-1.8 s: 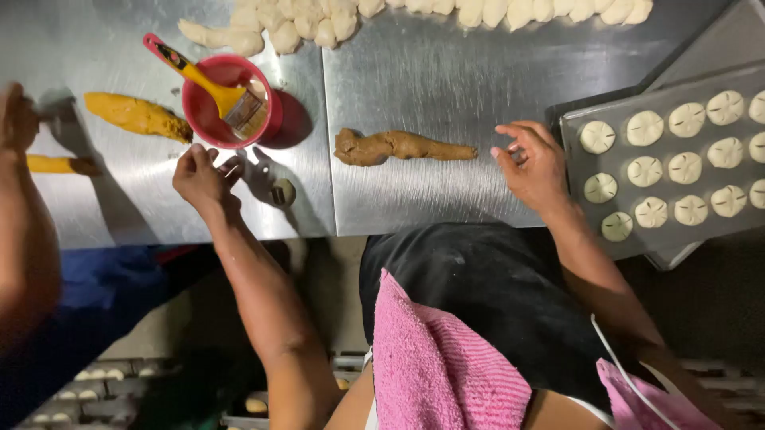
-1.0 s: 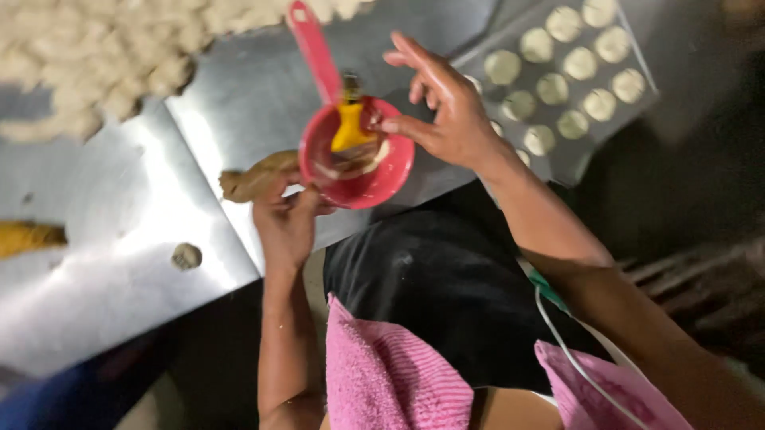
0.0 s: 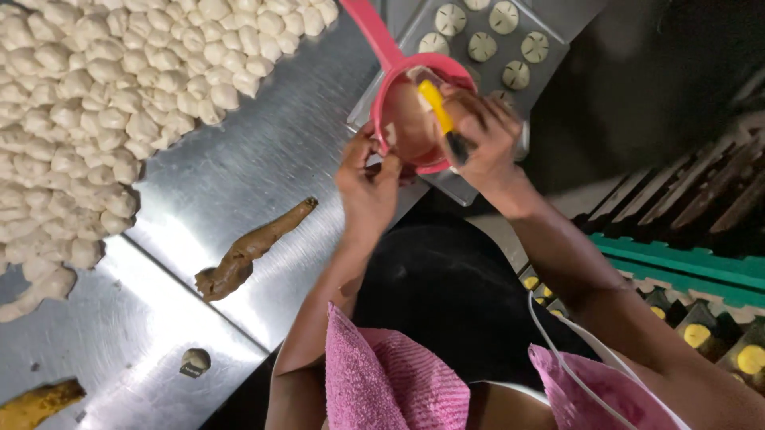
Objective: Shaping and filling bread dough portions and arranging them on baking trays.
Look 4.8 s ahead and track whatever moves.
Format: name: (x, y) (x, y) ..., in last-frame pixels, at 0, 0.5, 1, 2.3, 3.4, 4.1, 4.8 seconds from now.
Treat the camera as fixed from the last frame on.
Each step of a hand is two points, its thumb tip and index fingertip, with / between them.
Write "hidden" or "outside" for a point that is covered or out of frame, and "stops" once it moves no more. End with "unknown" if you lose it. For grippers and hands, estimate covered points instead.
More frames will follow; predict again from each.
red plastic dipper: (423, 113) (398, 129) (401, 111) (299, 227) (326, 209) (324, 222) (308, 227)
yellow pastry brush: (438, 107) (418, 112) (473, 56) (496, 11) (519, 70) (466, 60) (419, 50)
left hand: (393, 154)/(387, 149) (379, 166)/(378, 158) (387, 145)/(365, 123) (297, 275)/(297, 282) (314, 249)/(313, 252) (314, 266)/(314, 268) (301, 274)/(300, 279)
right hand: (437, 116)/(449, 102) (419, 124)/(431, 110) (461, 69)/(477, 53) (505, 15)/(508, 9) (518, 84)/(531, 82) (525, 9)/(523, 1) (418, 50)/(423, 41)

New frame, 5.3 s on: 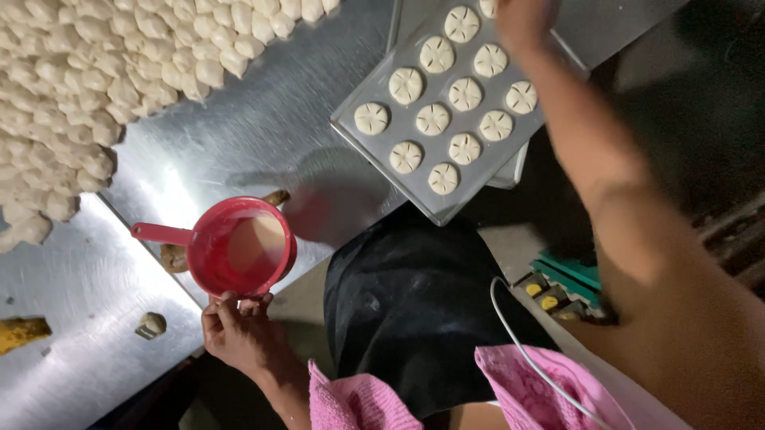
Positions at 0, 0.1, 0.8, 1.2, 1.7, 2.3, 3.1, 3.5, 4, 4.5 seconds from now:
red plastic dipper: (241, 248) (244, 244) (256, 224) (261, 210) (247, 228) (224, 248) (173, 245) (51, 293) (53, 282) (53, 282)
yellow pastry brush: (458, 12) (464, 6) (591, 33) (417, 191) (400, 88) (541, 2) (127, 262) (27, 280) (7, 286) hidden
left hand: (221, 295)/(225, 298) (223, 294)/(227, 295) (236, 267)/(235, 269) (236, 253)/(236, 255) (229, 274)/(227, 277) (212, 296)/(209, 301) (158, 288)/(162, 292) (69, 329)/(75, 326) (53, 320)/(82, 311) (321, 186)/(326, 182)

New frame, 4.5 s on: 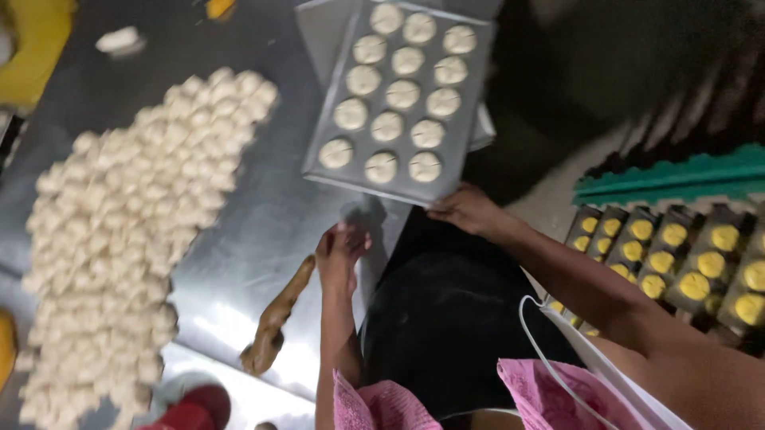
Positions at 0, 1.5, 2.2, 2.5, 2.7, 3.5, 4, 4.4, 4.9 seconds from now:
baking tray of scored dough rounds: (402, 96) outside outside outside hidden hidden hidden hidden hidden
left hand: (336, 232)/(339, 228) outside outside outside outside outside (614, 52)/(611, 54) (491, 183)/(488, 182) (421, 271)/(418, 269)
right hand: (439, 204)/(433, 192) outside outside outside outside outside (673, 81)/(657, 77) (572, 173)/(559, 164) (493, 197)/(481, 194)

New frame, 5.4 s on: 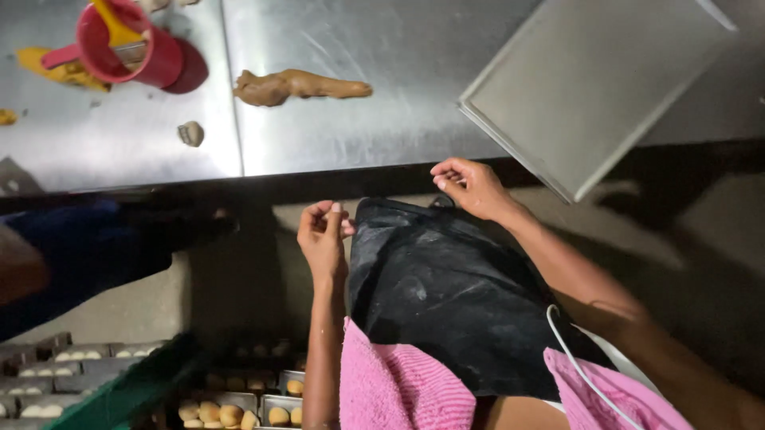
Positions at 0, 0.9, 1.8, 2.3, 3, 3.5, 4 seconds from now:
log of brown filling: (301, 85) (303, 99) (372, 111) (374, 104) (375, 93) (384, 91) (377, 97)
left hand: (332, 206)/(329, 205) (273, 103)/(245, 53) (359, 115)/(356, 72) outside (365, 94)/(359, 50) (369, 76)/(368, 58) (377, 79)/(376, 67)
right hand: (437, 182)/(434, 174) (291, 98)/(294, 51) (355, 110)/(370, 66) outside (374, 88)/(379, 50) (573, 130)/(592, 120) (574, 154)/(595, 140)

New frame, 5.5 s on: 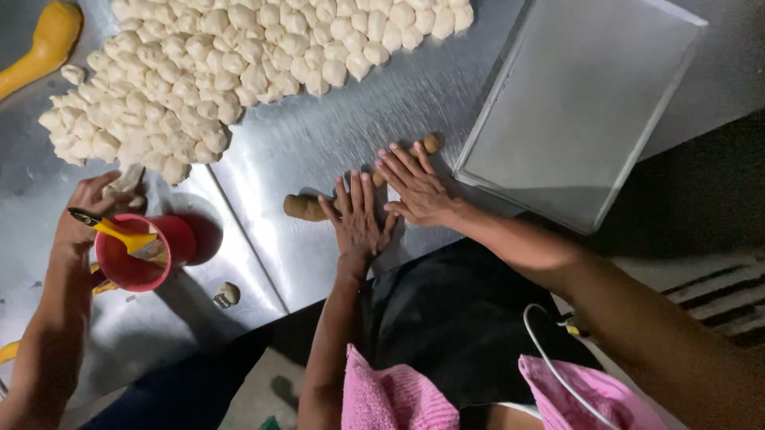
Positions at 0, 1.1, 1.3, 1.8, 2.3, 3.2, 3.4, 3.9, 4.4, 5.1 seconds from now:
log of brown filling: (368, 183) (358, 169) (376, 178) (363, 168) (358, 175) (349, 129) (350, 133) (357, 151) (349, 161) (349, 161)
small white dough portion: hidden hidden hidden hidden hidden hidden outside (379, 212) (351, 197) (436, 172)
small piece of brown filling: hidden hidden hidden hidden hidden hidden hidden hidden (437, 103) (440, 178)
left hand: (396, 209)/(362, 173) (386, 141)/(360, 119) (420, 176)/(393, 153) (417, 134)/(377, 103) (403, 162)/(388, 134) (292, 22)/(288, 18) (267, 0)/outside (380, 216)/(369, 195) (356, 199)/(349, 189) (437, 183)/(438, 175)
right hand: (384, 204)/(379, 160) (384, 135)/(375, 85) (425, 171)/(411, 127) (401, 126)/(399, 78) (435, 144)/(425, 115) (407, 95)/(406, 80) (408, 97)/(407, 79) (407, 103)/(407, 92) (435, 119)/(432, 103) (484, 177)/(484, 164)

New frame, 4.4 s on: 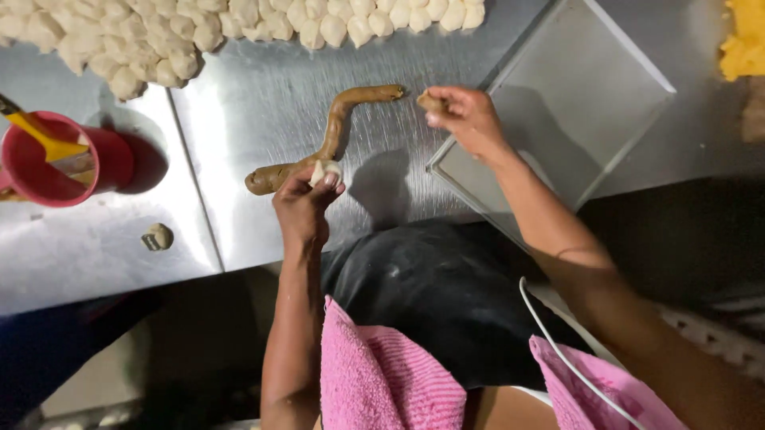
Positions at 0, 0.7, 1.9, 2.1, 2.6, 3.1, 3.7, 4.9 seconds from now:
small white dough portion: (325, 173) (415, 170) (385, 173) (358, 173) (380, 143) (428, 149) (408, 152) (395, 170)
small piece of brown filling: (432, 104) (418, 176) (390, 174) (361, 173) (383, 143) (429, 152) hidden hidden
left hand: (330, 176)/(325, 164) (413, 181)/(416, 173) (388, 181)/(380, 166) (359, 180)/(351, 165) (375, 151)/(380, 134) (418, 144)/(419, 139) (400, 164)/(405, 139) (269, 204)/(264, 190)
right hand: (426, 118)/(427, 102) (458, 186)/(461, 175) (408, 101)/(408, 88) (393, 96)/(396, 92) (388, 157)/(383, 124) (434, 164)/(439, 119) (419, 163)/(410, 160) (376, 123)/(402, 84)

